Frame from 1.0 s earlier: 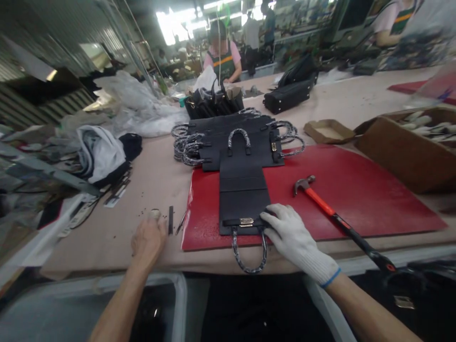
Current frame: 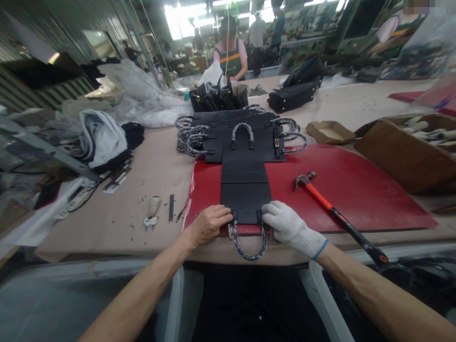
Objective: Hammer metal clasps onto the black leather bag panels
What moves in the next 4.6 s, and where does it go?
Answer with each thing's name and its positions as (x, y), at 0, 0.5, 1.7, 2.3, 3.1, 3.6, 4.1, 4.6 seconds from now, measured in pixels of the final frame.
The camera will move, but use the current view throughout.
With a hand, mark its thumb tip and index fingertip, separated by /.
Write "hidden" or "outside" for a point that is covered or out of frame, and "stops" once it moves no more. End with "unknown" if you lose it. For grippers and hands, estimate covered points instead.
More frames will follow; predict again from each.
flat metal chisel punch: (171, 207) (171, 207) hidden (232, 202) (234, 206) (234, 207) (236, 206) (234, 203)
right hand: (269, 219)/(263, 222) (262, 221)/(257, 208) (261, 225)/(253, 203) stops

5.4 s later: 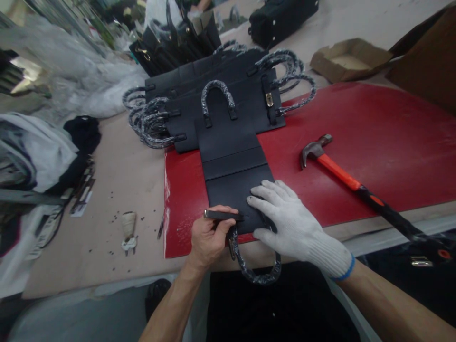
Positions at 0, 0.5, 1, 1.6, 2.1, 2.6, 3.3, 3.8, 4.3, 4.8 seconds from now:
flat metal chisel punch: (222, 216) (224, 216) (221, 214) (226, 212) (228, 210) (231, 208) (241, 211) (240, 211) (236, 215) (230, 218)
orange-handled claw hammer: (355, 186) (355, 186) (355, 186) (355, 186) (355, 186) (368, 180) (336, 244) (377, 230) (301, 187) (272, 182)
left hand: (230, 217)/(232, 212) (231, 217)/(233, 213) (230, 216)/(232, 213) (234, 215)/(237, 212) (234, 214)/(238, 212) (236, 215)/(239, 213) (242, 218)/(245, 216) (241, 219)/(245, 216) (241, 220)/(244, 217) (235, 218)/(239, 215)
right hand: (259, 227)/(248, 200) (260, 225)/(248, 200) (259, 226)/(247, 200) (258, 226)/(247, 200) (298, 205)/(292, 188) (386, 191)/(387, 181) (361, 291)/(377, 301) (392, 311)/(382, 299) (301, 202)/(311, 213) (272, 198)/(279, 200)

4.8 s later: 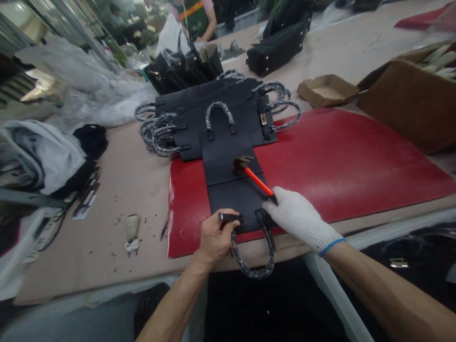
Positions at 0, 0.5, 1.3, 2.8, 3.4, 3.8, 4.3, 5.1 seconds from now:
flat metal chisel punch: (229, 218) (234, 221) (233, 209) (239, 210) (245, 216) (244, 212) (244, 218) (146, 206)
orange-handled claw hammer: (266, 188) (265, 188) (264, 188) (309, 193) (332, 211) (367, 193) (265, 193) (267, 189)
left hand: (234, 218)/(238, 215) (237, 222)/(239, 220) (237, 216)/(240, 214) (243, 214)/(247, 212) (246, 216)/(250, 215) (246, 216)/(249, 215) (246, 216)/(248, 215) (150, 213)/(151, 211)
right hand: (266, 202)/(272, 204) (266, 202)/(273, 205) (265, 202)/(273, 205) (311, 215)/(320, 231) (347, 237)/(359, 252) (348, 236)/(346, 242) (265, 201)/(272, 204) (263, 200)/(270, 204)

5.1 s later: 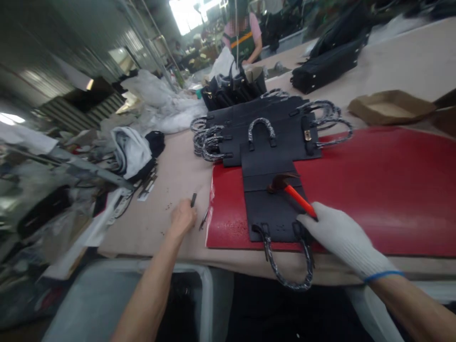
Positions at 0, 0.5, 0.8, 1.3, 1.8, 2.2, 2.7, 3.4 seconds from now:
thin round metal punch: (204, 219) (205, 209) (214, 213) (269, 218) (269, 218) (278, 218) (273, 214) (281, 222)
orange-handled claw hammer: (306, 204) (305, 204) (303, 204) (303, 206) (303, 208) (304, 208) (303, 208) (375, 213)
left hand: (193, 207)/(193, 206) (206, 213)/(204, 214) (215, 204)/(208, 202) (273, 214)/(269, 212) (269, 212)/(265, 211) (278, 221)/(282, 222) (276, 218)/(278, 218) (278, 225)/(286, 227)
right hand: (301, 214)/(308, 219) (300, 214)/(308, 218) (300, 215)/(308, 217) (301, 215)/(310, 217) (301, 216)/(310, 219) (301, 216)/(310, 219) (302, 216)/(309, 218) (366, 231)/(382, 251)

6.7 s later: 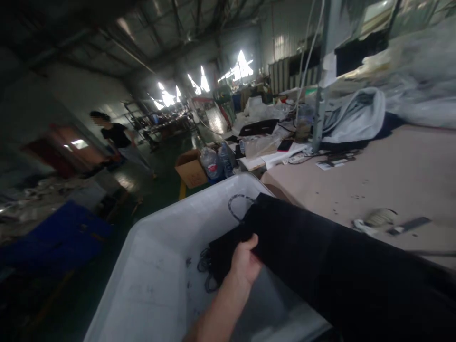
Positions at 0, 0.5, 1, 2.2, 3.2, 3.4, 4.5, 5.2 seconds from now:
black leather bag panel with handles: (342, 271) (229, 247) hidden hidden hidden hidden hidden hidden

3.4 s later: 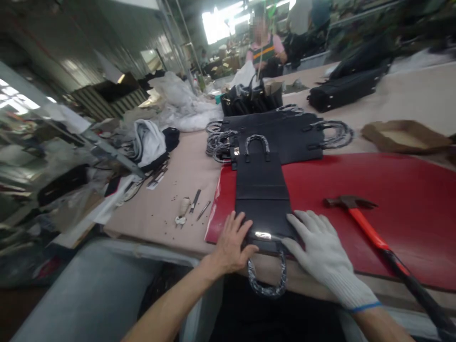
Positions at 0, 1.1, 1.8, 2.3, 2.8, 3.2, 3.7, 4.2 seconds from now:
cloth-wrapped punch tool: (182, 211) (182, 211) (182, 210) (201, 210) (211, 216) (225, 224) (235, 227) (234, 233)
left hand: (255, 245)/(251, 222) (231, 213)/(233, 206) (187, 211)/(181, 213) (207, 212)/(202, 207) (222, 221)/(219, 216) (237, 228)/(235, 219) (247, 231)/(245, 223) (245, 234)/(245, 226)
right hand: (288, 235)/(290, 217) (280, 236)/(284, 215) (282, 241)/(283, 215) stops

